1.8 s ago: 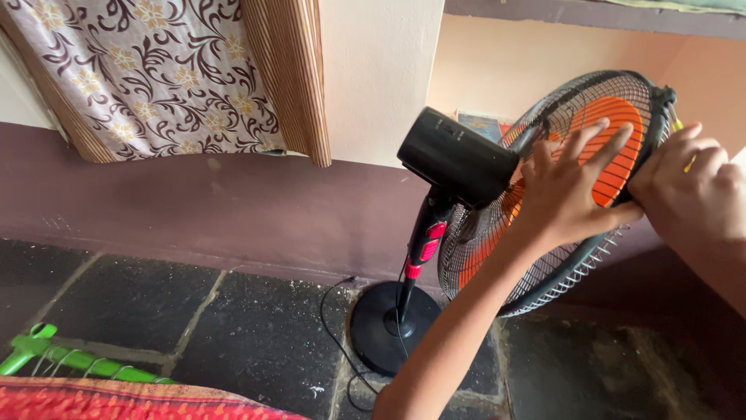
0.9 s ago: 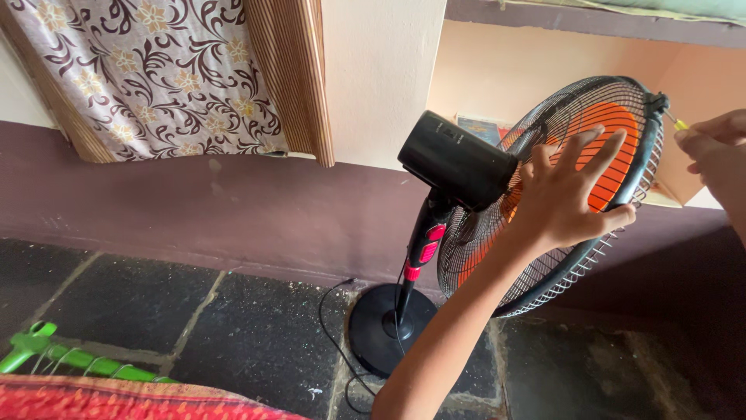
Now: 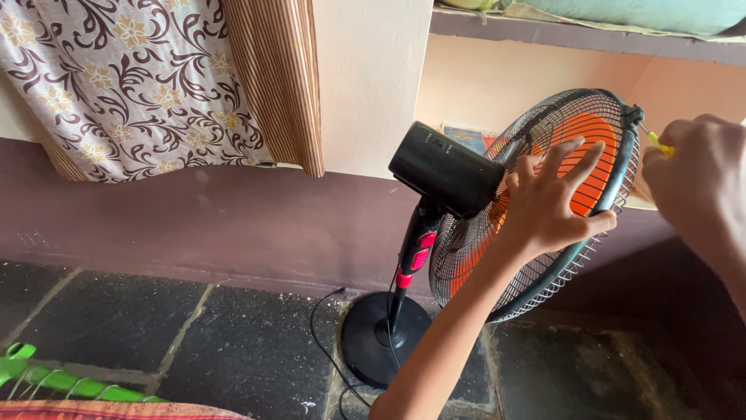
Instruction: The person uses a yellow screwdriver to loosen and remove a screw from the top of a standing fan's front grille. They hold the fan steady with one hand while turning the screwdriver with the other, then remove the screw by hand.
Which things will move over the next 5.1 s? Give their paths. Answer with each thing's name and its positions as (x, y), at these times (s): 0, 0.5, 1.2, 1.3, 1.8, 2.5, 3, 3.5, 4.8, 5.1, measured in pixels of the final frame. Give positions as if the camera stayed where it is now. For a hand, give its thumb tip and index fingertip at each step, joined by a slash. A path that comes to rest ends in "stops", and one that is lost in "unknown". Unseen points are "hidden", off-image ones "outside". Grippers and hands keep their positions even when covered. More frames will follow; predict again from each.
yellow screwdriver: (660, 145) (659, 160) (659, 178) (647, 163) (652, 181) (650, 175) (644, 156) (644, 175) (647, 140) (653, 140)
left hand: (611, 225)/(599, 147) (619, 217)/(600, 145) (646, 182)/(642, 155) (638, 184)/(633, 172) (622, 186)/(628, 152) (614, 183)/(605, 159) (616, 185)/(607, 159) (618, 183)/(604, 162) (619, 177)/(607, 157) (616, 181)/(603, 163)
right hand: (653, 154)/(663, 154) (639, 166)/(652, 158) (650, 139)/(636, 143) (651, 133)/(639, 140) (661, 154)/(634, 159) (661, 160)/(638, 171) (648, 152)/(636, 175) (650, 145)/(635, 170) (648, 138)/(649, 163) (652, 159)/(669, 161)

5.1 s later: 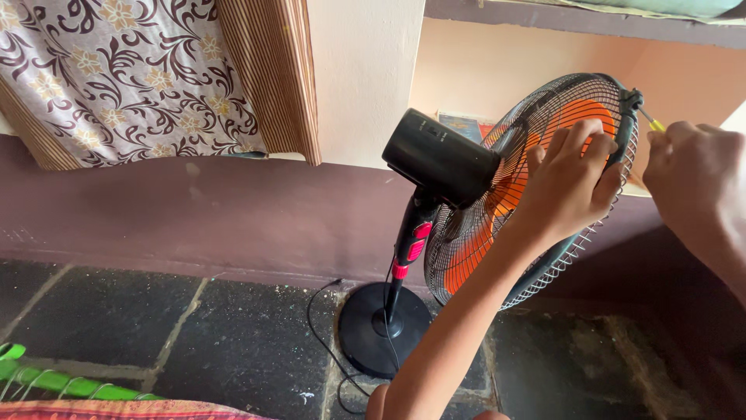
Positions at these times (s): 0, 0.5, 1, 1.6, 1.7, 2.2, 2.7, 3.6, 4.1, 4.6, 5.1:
yellow screwdriver: (657, 126) (660, 125) (644, 127) (657, 134) (654, 127) (671, 144) (659, 135) (660, 134) (662, 155) (658, 134) (655, 146)
right hand: (656, 147)/(673, 148) (672, 147)/(682, 127) (639, 154)/(650, 146) (650, 146)/(661, 149) (651, 152)/(660, 159) (659, 152)/(676, 153) (653, 146)/(667, 143) (663, 136)/(669, 137) (668, 136)/(648, 156) (659, 158)/(677, 162) (660, 155)/(657, 158)

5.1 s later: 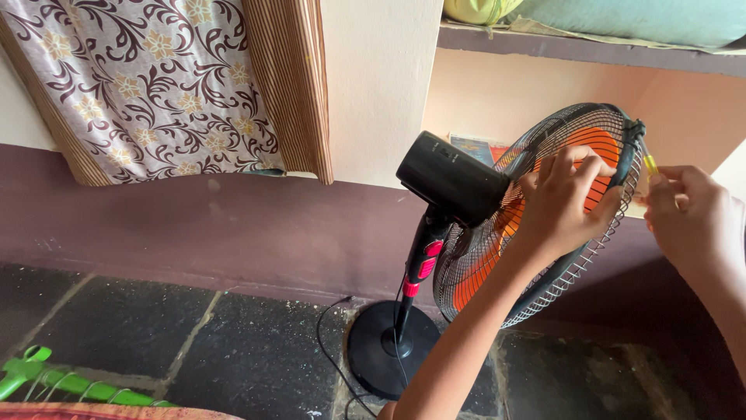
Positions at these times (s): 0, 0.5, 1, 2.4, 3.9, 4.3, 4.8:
yellow screwdriver: (652, 169) (652, 162) (652, 163) (671, 173) (664, 163) (660, 183) (647, 169)
right hand: (656, 177)/(655, 180) (649, 173)/(656, 166) (652, 199)/(657, 174) (659, 179)/(671, 180) (656, 179)/(666, 175) (661, 168)/(652, 179) (644, 176)/(656, 192)

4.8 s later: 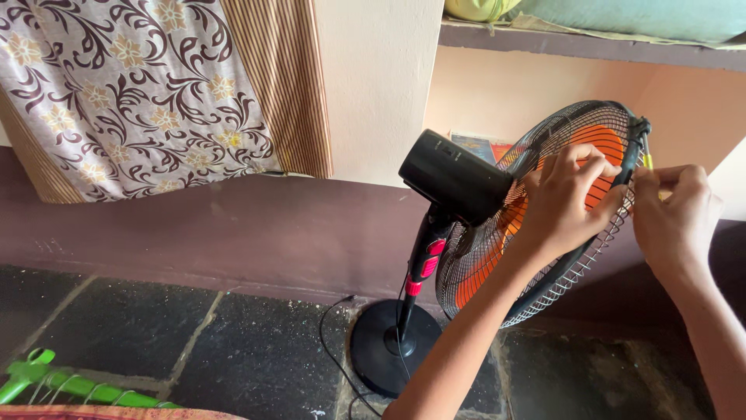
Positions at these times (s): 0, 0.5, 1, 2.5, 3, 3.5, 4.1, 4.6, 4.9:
yellow screwdriver: (648, 165) (656, 166) (661, 155) (674, 171) (662, 162) (667, 167) (663, 181) (660, 156) (660, 173)
right hand: (645, 171)/(656, 188) (645, 170)/(657, 178) (660, 185)/(676, 182) (671, 165)/(662, 179) (654, 166)/(666, 158) (653, 172)/(665, 182) (666, 168)/(644, 177) (660, 186)/(664, 188) (650, 177)/(658, 172)

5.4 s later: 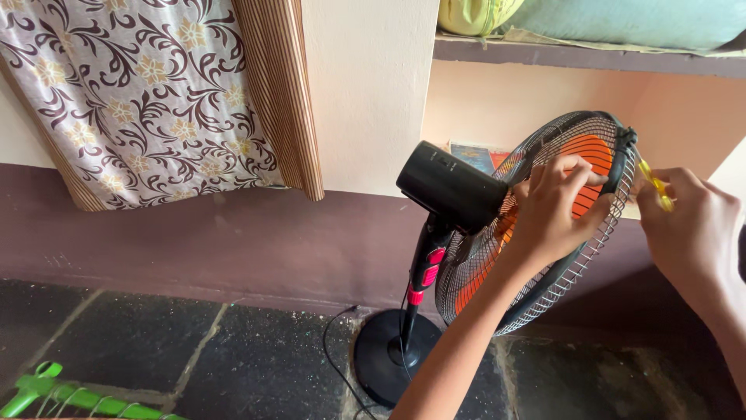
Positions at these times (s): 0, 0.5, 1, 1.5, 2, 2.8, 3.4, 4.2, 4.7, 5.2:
yellow screwdriver: (653, 181) (646, 182) (643, 176) (681, 201) (691, 158) (636, 168) (692, 191) (598, 195) (589, 204) (605, 194)
black standing fan with orange blades: (504, 231) (503, 231) (501, 233) (504, 227) (517, 234) (522, 250) (527, 244) (518, 244) stops
left hand: (609, 206)/(598, 183) (612, 205)/(599, 185) (612, 206)/(600, 186) (618, 200)/(602, 181) (631, 200)/(619, 170) (563, 201)/(557, 185) (584, 189)/(582, 180) (587, 206)/(577, 197) (572, 223)/(577, 202) (603, 190)/(588, 192)
right hand: (644, 183)/(654, 180) (653, 177)/(639, 183) (640, 186)/(650, 193) (677, 183)/(672, 189) (659, 160)/(662, 153) (613, 190)/(616, 169) (688, 173)/(661, 169) (635, 179)/(632, 156) (630, 180)/(631, 166) (624, 182)/(626, 168)

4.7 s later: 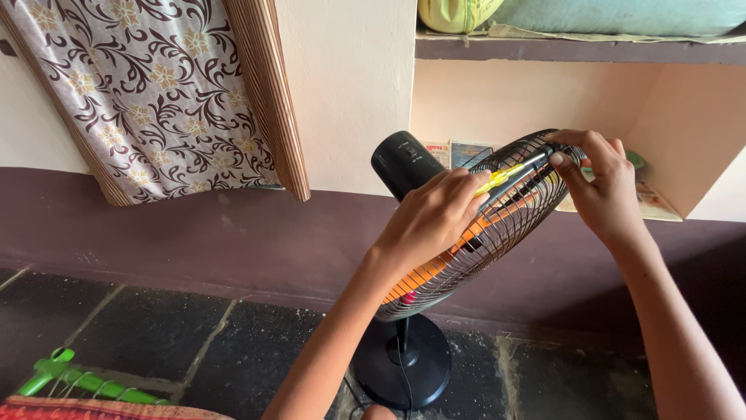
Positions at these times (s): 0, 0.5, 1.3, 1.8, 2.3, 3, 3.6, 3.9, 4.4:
yellow screwdriver: (497, 178) (507, 167) (487, 167) (498, 160) (492, 170) (499, 176) (501, 166) (498, 171) (502, 178)
left hand: (482, 199)/(484, 177) (502, 163)/(493, 167) (511, 163)/(474, 156) (493, 156)/(467, 167) (485, 177)/(476, 167) (510, 176)/(488, 168) (502, 172)/(484, 162) (491, 181)/(478, 172) (486, 191)/(479, 191)
right hand: (551, 156)/(555, 142) (549, 159)/(552, 145) (550, 157)/(559, 142) (551, 158)/(570, 140) (554, 156)/(577, 140) (556, 152)/(575, 133) (555, 155)/(573, 140) stops

